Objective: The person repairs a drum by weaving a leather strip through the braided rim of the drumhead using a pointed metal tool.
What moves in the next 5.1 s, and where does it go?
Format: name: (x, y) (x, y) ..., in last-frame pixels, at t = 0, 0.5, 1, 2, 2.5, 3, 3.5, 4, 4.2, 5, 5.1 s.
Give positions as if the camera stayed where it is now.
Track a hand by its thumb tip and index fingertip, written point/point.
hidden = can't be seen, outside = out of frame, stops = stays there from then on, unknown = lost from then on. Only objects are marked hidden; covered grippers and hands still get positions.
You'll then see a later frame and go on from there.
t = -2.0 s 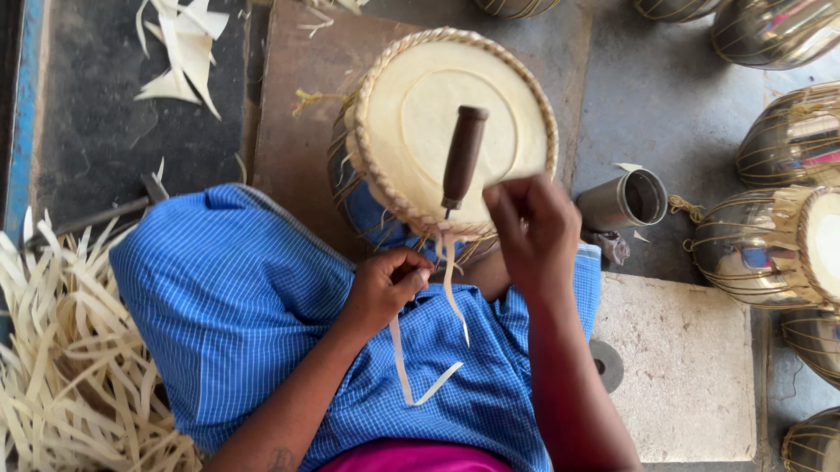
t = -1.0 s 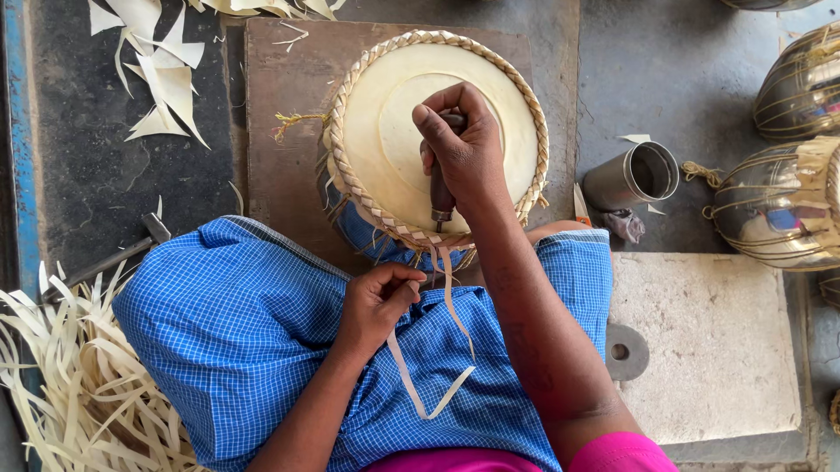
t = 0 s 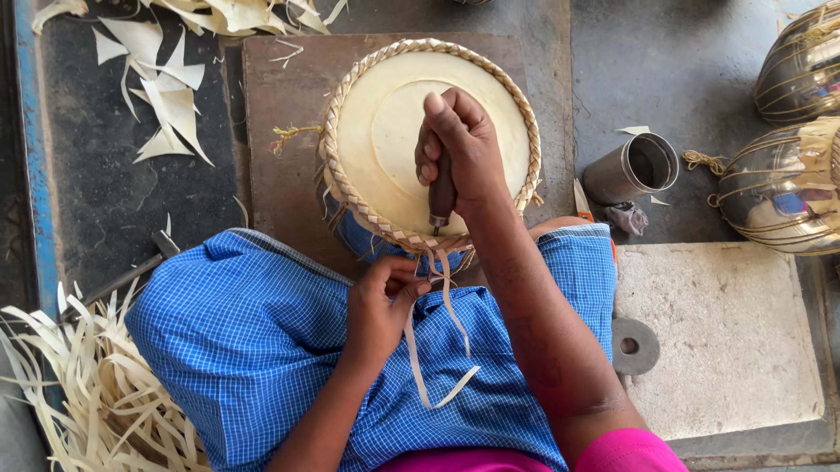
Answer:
wooden-handled metal awl: (441, 190) (425, 152) (444, 240) (476, 393) (476, 393) (476, 393) (476, 393) (476, 393) (476, 393) (446, 380) (449, 384)
drum with braided rim: (429, 148) (429, 137) (431, 171) (433, 156) stops
pale leather strip: (423, 396) (429, 344) (456, 293) (475, 215) (467, 225) (479, 203) (499, 235) (509, 250) (524, 224) (450, 147) (450, 147)
left hand: (429, 282)/(412, 263) (447, 268)/(446, 228) (439, 266)/(452, 250) (433, 284)/(435, 280) (433, 309)/(437, 309) (429, 314)/(432, 319) (424, 313)/(427, 316) (434, 287)/(432, 293) (439, 269)/(438, 274) (432, 275)/(431, 265) (434, 275)/(429, 261)
right hand: (434, 104)/(438, 129) (407, 148)/(428, 104) (508, 141)/(534, 97) (458, 223)/(465, 210) (457, 224)/(467, 175) (468, 223)/(465, 195) (458, 236)/(457, 222) (467, 222)/(468, 217) (481, 208)/(484, 204) (457, 391)/(446, 363) (452, 410)/(442, 372)

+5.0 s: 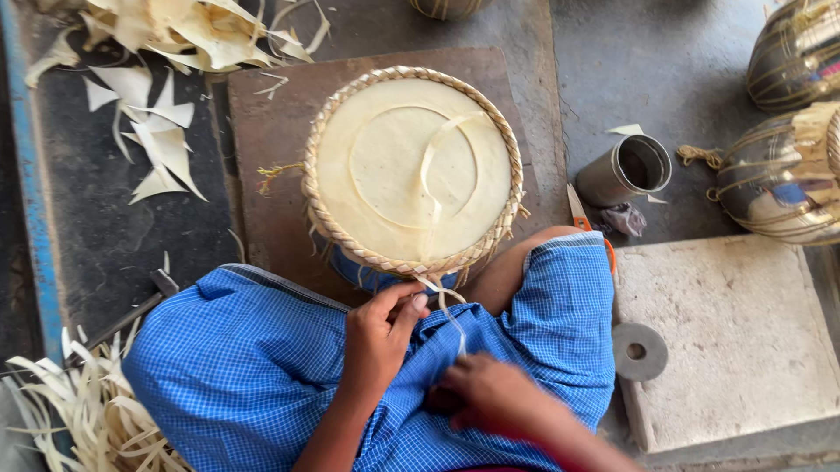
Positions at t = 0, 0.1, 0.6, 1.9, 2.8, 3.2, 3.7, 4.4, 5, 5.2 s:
wooden-handled metal awl: (446, 400) (449, 404) (741, 180) (505, 218) (411, 177) (368, 185) (394, 198) (432, 209) stops
drum with braided rim: (412, 173) (412, 173) (393, 182) (400, 191) (386, 181) (383, 179) (385, 180) (420, 187) (419, 176) (419, 177)
pale leather strip: (448, 312) (448, 312) (448, 312) (448, 312) (448, 312) (448, 312) (448, 312) (441, 327) (432, 317) (423, 322)
left hand: (420, 297)/(420, 287) (422, 298)/(416, 284) (415, 240)/(397, 251) (409, 266)/(406, 255) (401, 245)/(395, 222) (390, 241)/(382, 232) (404, 251)/(394, 238) (433, 291)/(413, 270) (406, 301)/(403, 295) (395, 297)/(385, 295)
right hand: (461, 408)/(447, 380) (457, 428)/(444, 390) (722, 196)/(768, 173) (533, 206)/(531, 196) (468, 158)/(455, 165) (381, 191)/(383, 204) (440, 165)/(440, 179) (421, 349)/(424, 353) (434, 338)/(426, 339) (429, 353)/(416, 352)

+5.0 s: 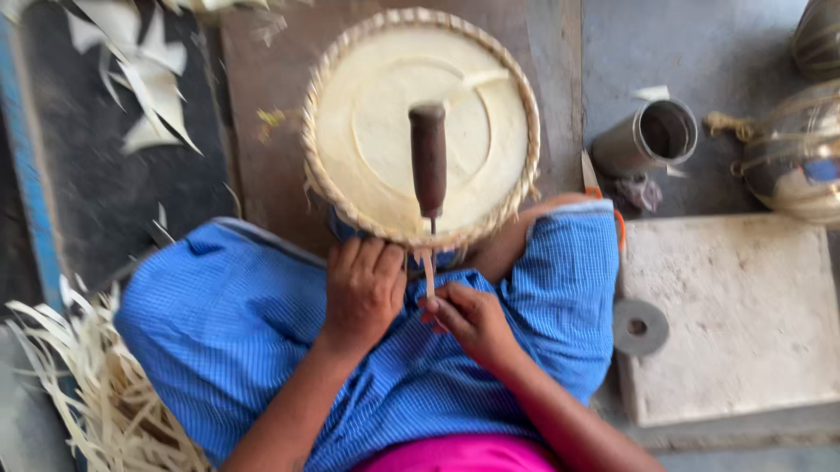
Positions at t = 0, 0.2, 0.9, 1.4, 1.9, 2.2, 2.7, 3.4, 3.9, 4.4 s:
wooden-handled metal awl: (429, 170) (429, 170) (429, 170) (429, 170) (429, 170) (429, 170) (429, 170) (438, 174) (447, 139) (556, 20)
pale leather strip: (429, 282) (420, 286) (414, 302) (408, 291) (410, 288) (413, 289) (416, 281) (422, 274) (436, 269) (464, 241)
left hand: (401, 265)/(399, 258) (390, 259)/(380, 257) (417, 294)/(431, 285) (411, 281)/(416, 273) (410, 271)/(412, 266) (418, 272)/(420, 268) (422, 276)/(423, 267) (430, 267)/(402, 249) (441, 250)/(459, 228) (427, 253)/(450, 240)
right hand: (429, 303)/(422, 303) (424, 318)/(411, 316) (441, 320)/(438, 312) (462, 282)/(459, 272) (455, 287)/(451, 277) (452, 284)/(448, 270) (449, 269)/(453, 267) (415, 99)/(416, 82) (453, 50)/(424, 47) outside

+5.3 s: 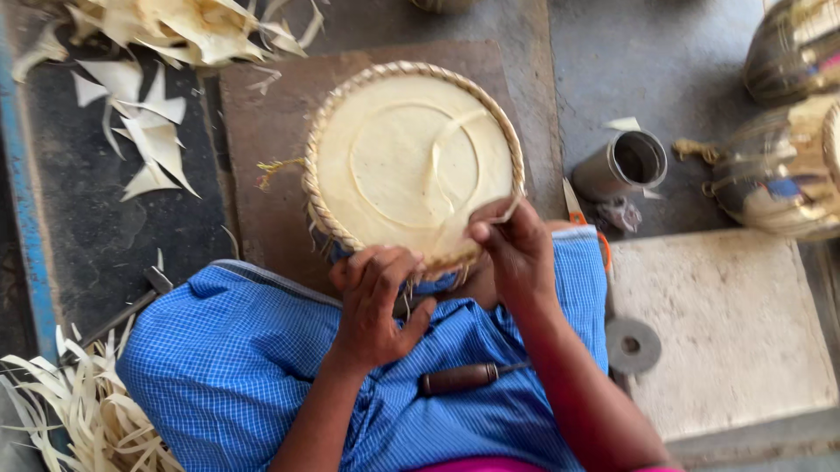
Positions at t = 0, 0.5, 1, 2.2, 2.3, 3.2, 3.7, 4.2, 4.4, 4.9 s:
wooden-handled metal awl: (472, 376) (472, 376) (472, 376) (584, 220) (567, 220) (569, 289) (604, 335) (592, 336) (585, 331) (549, 325)
drum with braided rim: (413, 168) (412, 160) (409, 150) (402, 167) (401, 166) (402, 160) (402, 160) (395, 155) (394, 155) (382, 157)
pale leather strip: (501, 216) (487, 272) (475, 258) (456, 199) stops
left hand: (435, 296)/(419, 254) (441, 275)/(423, 254) (444, 262)/(419, 252) (444, 284)/(432, 263) (442, 282)/(430, 265) (436, 268)/(430, 260) (439, 271)/(441, 260) (444, 267)/(436, 258) (444, 268)/(434, 258) (443, 262)/(427, 252)
right hand: (463, 236)/(470, 230) (435, 256)/(439, 246) (443, 230)/(447, 227) (557, 196)/(582, 168) (563, 182)/(586, 158) (554, 305)/(506, 260) (613, 354)/(565, 302) (587, 354)/(551, 311) (576, 331)/(542, 291) (549, 336)/(525, 294)

